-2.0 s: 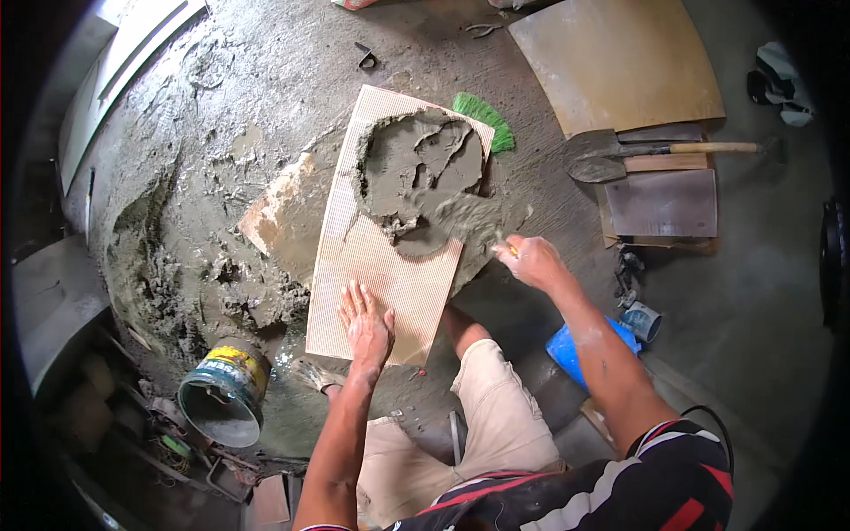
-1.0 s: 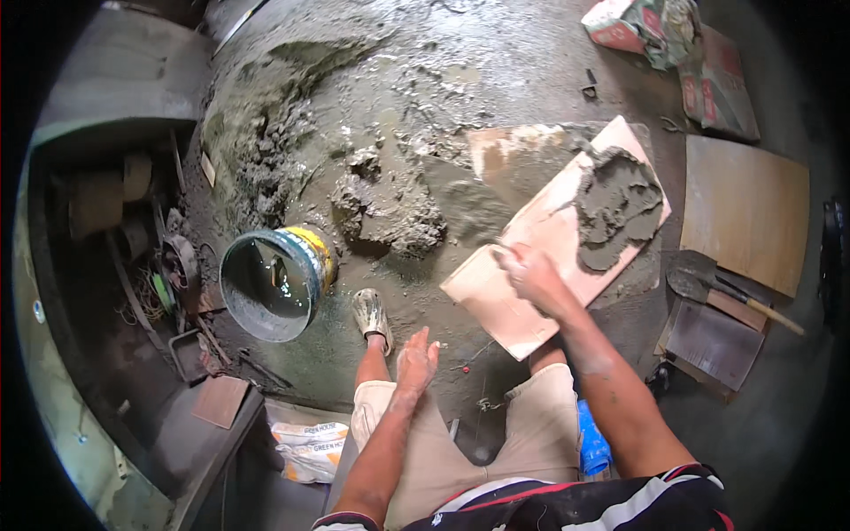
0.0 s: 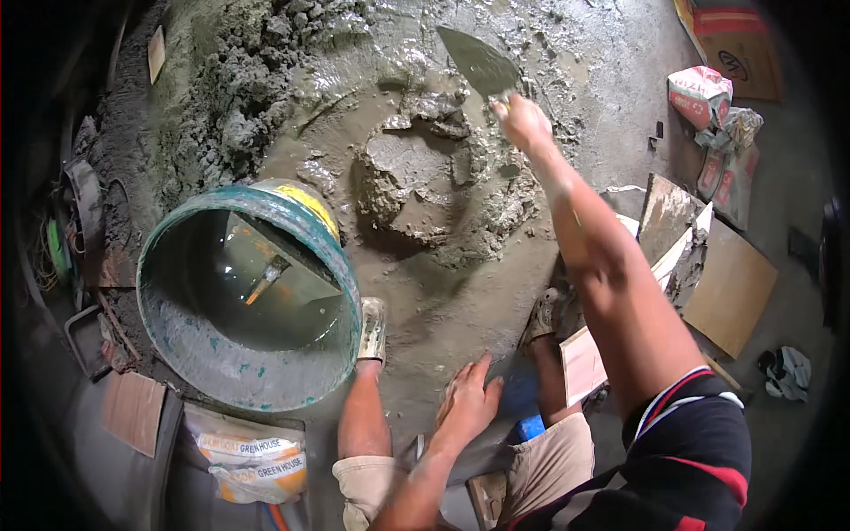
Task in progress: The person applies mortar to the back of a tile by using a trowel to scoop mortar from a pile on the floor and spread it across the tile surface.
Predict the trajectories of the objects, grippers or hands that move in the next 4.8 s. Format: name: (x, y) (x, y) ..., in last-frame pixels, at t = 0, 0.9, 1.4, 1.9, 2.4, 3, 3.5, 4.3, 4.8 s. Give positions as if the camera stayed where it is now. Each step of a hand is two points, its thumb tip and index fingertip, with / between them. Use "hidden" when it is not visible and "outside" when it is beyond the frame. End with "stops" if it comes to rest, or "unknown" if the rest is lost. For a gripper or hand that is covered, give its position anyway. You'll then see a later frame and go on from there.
pointed metal trowel with yellow handle: (486, 74) (460, 227) (649, 345) (665, 350) (682, 301) (700, 264) (704, 264) (689, 285) (706, 266)
left hand: (498, 380)/(487, 355) (496, 375)/(486, 359) (441, 409)/(431, 393) (528, 386)/(512, 367) (536, 350)/(531, 338) (516, 365)/(479, 345) (534, 360)/(513, 340) (548, 354)/(540, 348) (541, 354)/(534, 349)
right hand: (499, 108)/(510, 108) (462, 245)/(473, 248) (634, 391)/(628, 388) (655, 387)/(661, 376) (687, 330)/(684, 328) (703, 290)/(700, 288) (705, 286)/(698, 291) (694, 315)/(684, 324) (706, 290)/(700, 294)

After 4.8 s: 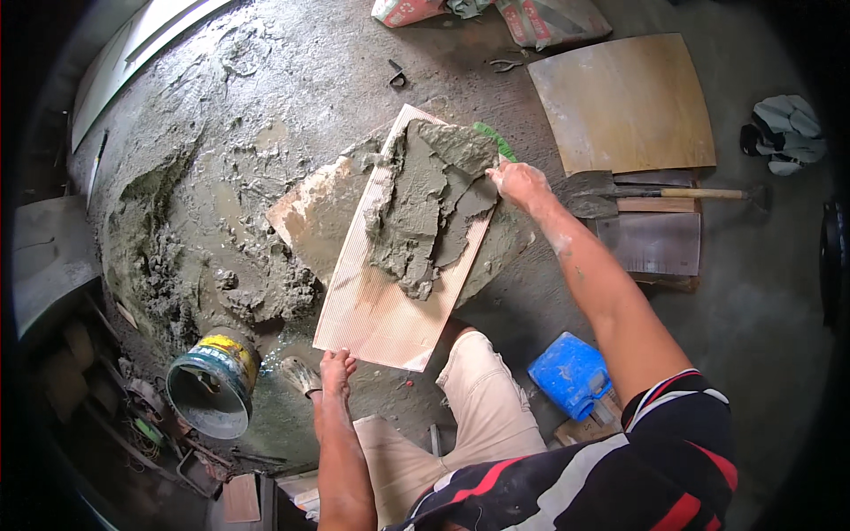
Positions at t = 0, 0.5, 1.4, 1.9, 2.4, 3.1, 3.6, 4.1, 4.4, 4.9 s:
pointed metal trowel with yellow handle: (469, 154) (474, 182) (502, 209) (496, 246) (507, 252) (493, 258) (514, 226) (519, 224) (526, 220) (497, 230)
left hand: (345, 348)/(344, 346) (346, 351)/(344, 348) (332, 405)/(312, 397) (358, 403)/(335, 399) (360, 396)/(337, 386) (369, 387)/(346, 380) (367, 400)/(346, 392) (365, 397)/(344, 388) (368, 399)/(345, 391) (358, 400)/(335, 391)
right hand: (487, 176)/(503, 178) (487, 203)/(494, 221) (518, 226)/(515, 249) (506, 257)/(505, 279) (522, 269)/(523, 290) (511, 281)/(522, 286) (520, 256)/(531, 256) (523, 265)/(534, 263) (526, 252)/(536, 250) (510, 274)/(517, 262)

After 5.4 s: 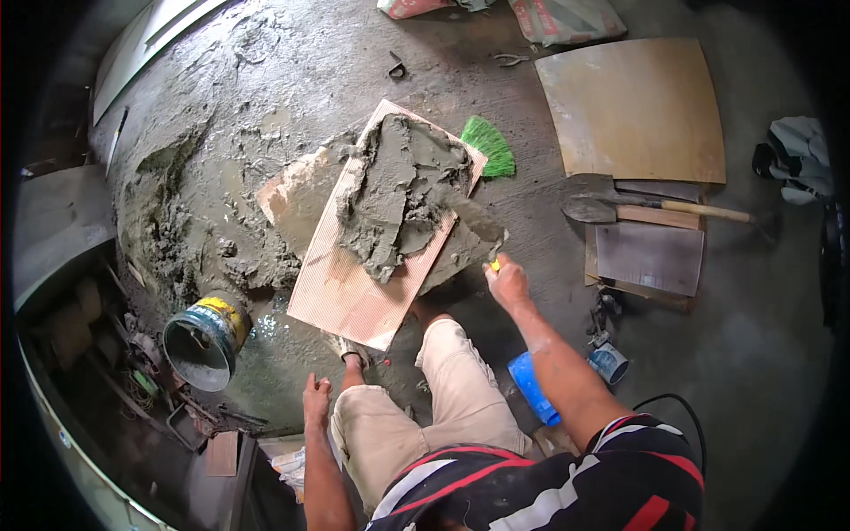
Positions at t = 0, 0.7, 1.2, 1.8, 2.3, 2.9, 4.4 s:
pointed metal trowel with yellow handle: (481, 226) (483, 231) (451, 236) (332, 263) (322, 264) (461, 244) (407, 273)
left hand: (327, 381)/(311, 373) (331, 378)/(317, 369) (313, 390)/(298, 382) (213, 350)/(217, 349) (229, 340)/(233, 348) (368, 290)/(368, 273) (321, 323)/(323, 318)
right hand: (487, 265)/(496, 262) (494, 249)/(496, 267) (471, 256)/(471, 276) (345, 296)/(346, 314) (340, 296)/(335, 323) (464, 280)/(471, 291) (426, 297)/(445, 302)

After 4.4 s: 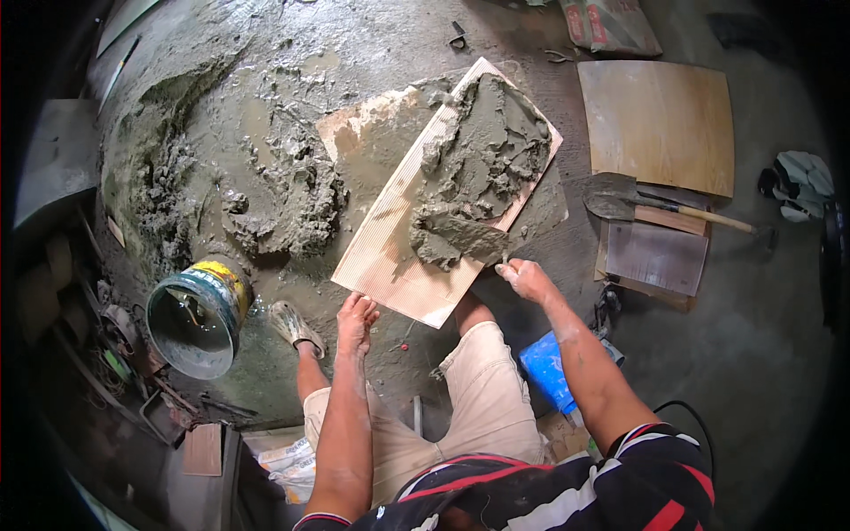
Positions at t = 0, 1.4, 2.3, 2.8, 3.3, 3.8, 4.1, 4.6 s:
pointed metal trowel with yellow handle: (475, 243) (495, 158) (482, 200) (514, 87) (470, 169) (478, 218) (441, 208) (312, 235)
left hand: (368, 296)/(369, 291) (368, 307)/(365, 298) (366, 302)/(365, 293) (325, 340)/(317, 332) (333, 335)/(323, 326) (295, 344)/(290, 334) (205, 351)/(208, 348) (250, 301)/(253, 286)
right hand: (499, 269)/(512, 276) (523, 181)/(540, 184) (504, 209)/(510, 234) (528, 121)/(542, 121) (497, 203)/(512, 200) (495, 250)/(511, 245) (455, 255)/(463, 264) (332, 275)/(347, 279)

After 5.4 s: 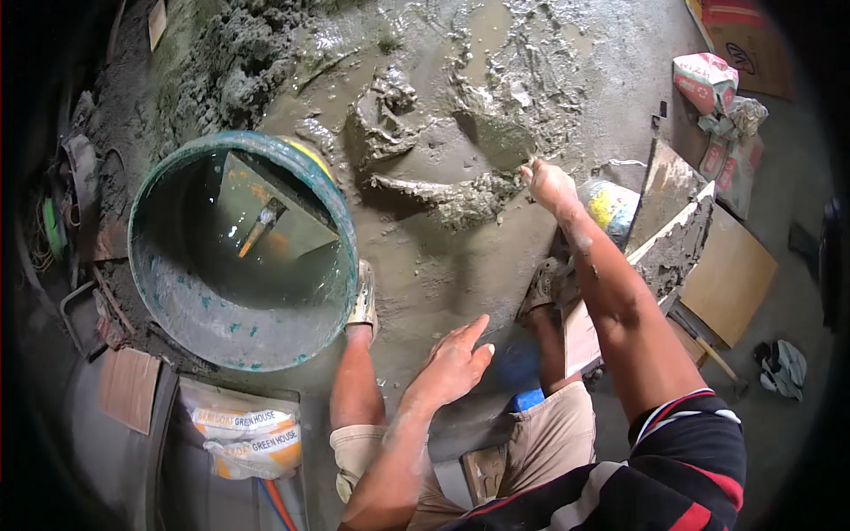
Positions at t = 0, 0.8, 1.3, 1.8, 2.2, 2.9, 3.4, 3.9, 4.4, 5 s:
pointed metal trowel with yellow handle: (505, 146) (444, 172) (556, 263) (614, 329) (624, 342) (641, 332) (660, 301) (677, 288) (617, 354) (608, 369)
left hand: (488, 348)/(481, 317) (485, 355)/(479, 330) (453, 372)/(442, 354) (462, 504)/(440, 485) (535, 344)/(523, 332) (546, 330)/(547, 326) (545, 332)/(546, 327) (546, 340)/(544, 331) stops
right hand: (519, 170)/(533, 173) (453, 191)/(453, 213) (577, 321)/(561, 340) (616, 366)/(620, 357) (629, 381)/(634, 371) (650, 359)/(653, 352) (667, 328)/(667, 325) (680, 307)/(671, 315) (626, 367)/(620, 381) (613, 389)/(611, 398)

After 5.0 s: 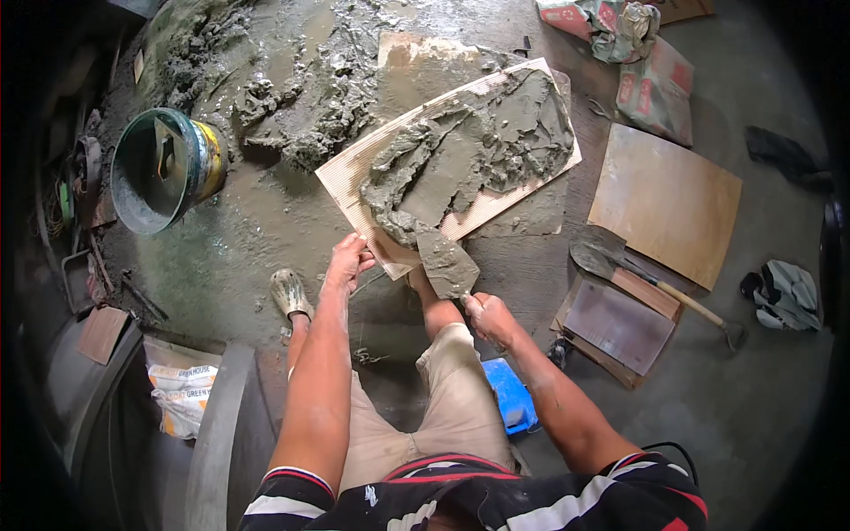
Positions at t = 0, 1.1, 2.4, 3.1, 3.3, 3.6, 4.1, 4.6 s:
pointed metal trowel with yellow handle: (452, 269) (471, 251) (477, 240) (513, 214) (548, 201) (544, 195) (521, 210) (548, 179)
left hand: (365, 236)/(370, 233) (365, 240)/(366, 233) (276, 390)/(268, 377) (281, 393)/(271, 381) (275, 386)/(267, 372) (280, 385)/(271, 370) (282, 385)/(272, 369) (277, 377)/(269, 362)
right hand: (466, 296)/(474, 312) (492, 278)/(507, 281) (470, 269)/(472, 279) (529, 244)/(536, 247) (550, 231)/(556, 235) (549, 222)/(544, 235) (520, 236)/(511, 253) (549, 205)/(541, 218)

